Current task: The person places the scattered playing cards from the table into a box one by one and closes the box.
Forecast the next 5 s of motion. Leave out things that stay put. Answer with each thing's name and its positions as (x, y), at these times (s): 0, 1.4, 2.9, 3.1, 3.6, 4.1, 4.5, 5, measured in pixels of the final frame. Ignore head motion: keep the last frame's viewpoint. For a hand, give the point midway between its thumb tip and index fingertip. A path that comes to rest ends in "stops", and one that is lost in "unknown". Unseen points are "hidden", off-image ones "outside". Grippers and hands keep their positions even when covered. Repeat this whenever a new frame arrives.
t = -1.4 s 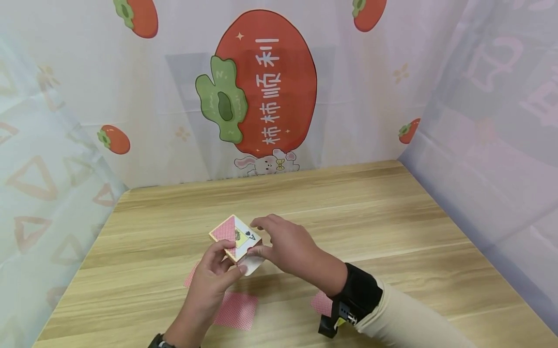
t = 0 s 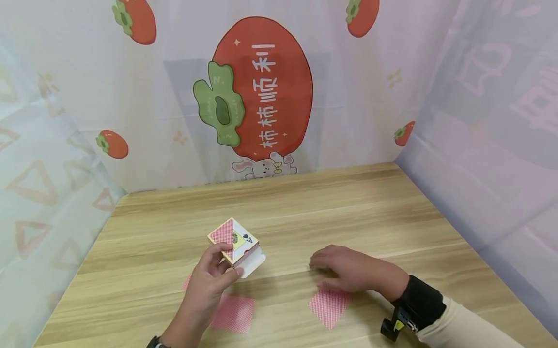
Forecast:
pink-backed playing card: (330, 304) (338, 323) (315, 301) (305, 285) (293, 273) (285, 264) (271, 263) (264, 259)
right hand: (310, 279) (336, 320) (313, 301) (301, 288) (286, 278) (278, 270) (267, 268) (259, 264)

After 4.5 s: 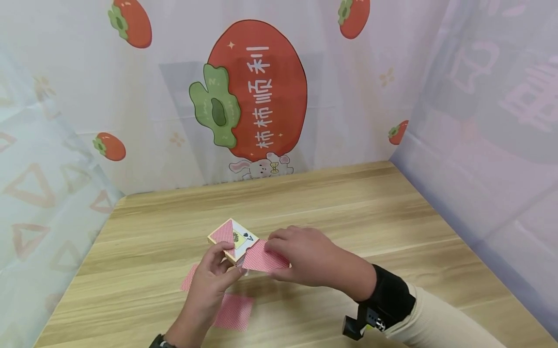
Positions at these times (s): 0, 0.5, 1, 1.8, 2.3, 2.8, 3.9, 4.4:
playing card box: (233, 240) (230, 239) (233, 241) (242, 243) (225, 236) (202, 233) (188, 237) (191, 238)
pink-backed playing card: (189, 278) (189, 278) (189, 278) (189, 278) (189, 278) (189, 278) (171, 337) hidden
left hand: (235, 258) (234, 257) (237, 258) (243, 263) (225, 256) (204, 250) (191, 255) (192, 255)
right hand: (263, 265) (255, 262) (247, 263) (249, 249) (249, 244) (237, 268) (180, 342) outside

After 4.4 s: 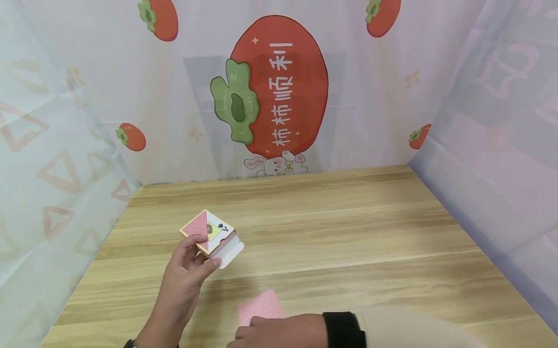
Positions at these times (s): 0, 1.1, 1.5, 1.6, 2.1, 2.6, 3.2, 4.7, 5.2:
playing card box: (208, 233) (225, 236) (227, 237) (228, 237) (230, 237) stops
pink-backed playing card: hidden (323, 276) (320, 276) (321, 276) (317, 286) (311, 298) (302, 271) (276, 256) (271, 252)
left hand: (209, 250) (225, 253) (227, 253) (228, 253) (230, 253) (230, 254) (234, 256) (239, 255) (240, 254)
right hand: outside (328, 275) (319, 275) (320, 275) (312, 285) (305, 299) (285, 273) (258, 255) (252, 252)

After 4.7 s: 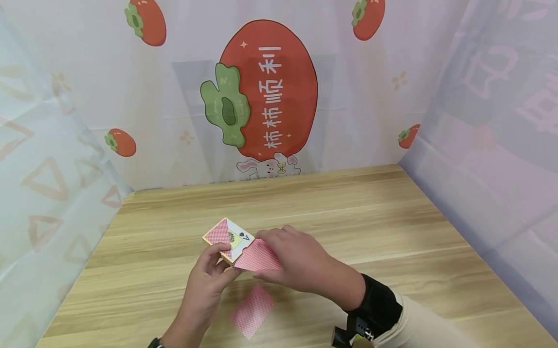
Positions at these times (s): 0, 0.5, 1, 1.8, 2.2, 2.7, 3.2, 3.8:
pink-backed playing card: (258, 257) (252, 255) (246, 261) hidden hidden hidden hidden hidden
pink-backed playing card: (253, 311) (253, 311) (253, 311) (253, 311) (253, 311) (253, 311) (253, 311) (248, 324)
right hand: (251, 258) (244, 254) (235, 259) (240, 249) (249, 245) (261, 262) (255, 279) (243, 331)

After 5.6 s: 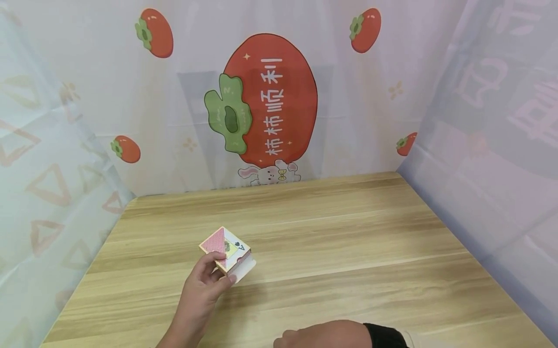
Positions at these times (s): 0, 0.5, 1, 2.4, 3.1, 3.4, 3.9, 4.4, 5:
playing card box: (225, 249) (227, 249) (227, 249) (230, 245) (231, 246) (231, 246) (239, 249) (241, 249) (247, 245)
pink-backed playing card: hidden (291, 319) (276, 277) (255, 262) (249, 265) (249, 270) hidden hidden hidden
left hand: (225, 269) (228, 270) (228, 269) (234, 263) (235, 265) (235, 265) (242, 270) (241, 269) (251, 268)

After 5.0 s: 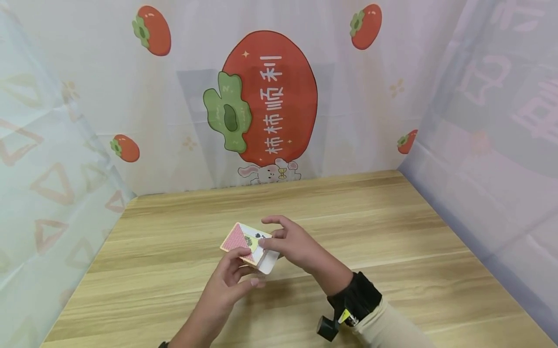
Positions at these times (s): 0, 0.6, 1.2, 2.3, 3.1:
playing card box: (247, 245) (278, 245) (274, 244) (275, 251) (278, 269)
left hand: (251, 268) (254, 244) (261, 231) (266, 242) (269, 271)
right hand: (255, 233) (271, 217) (271, 215) (271, 238) (272, 264)

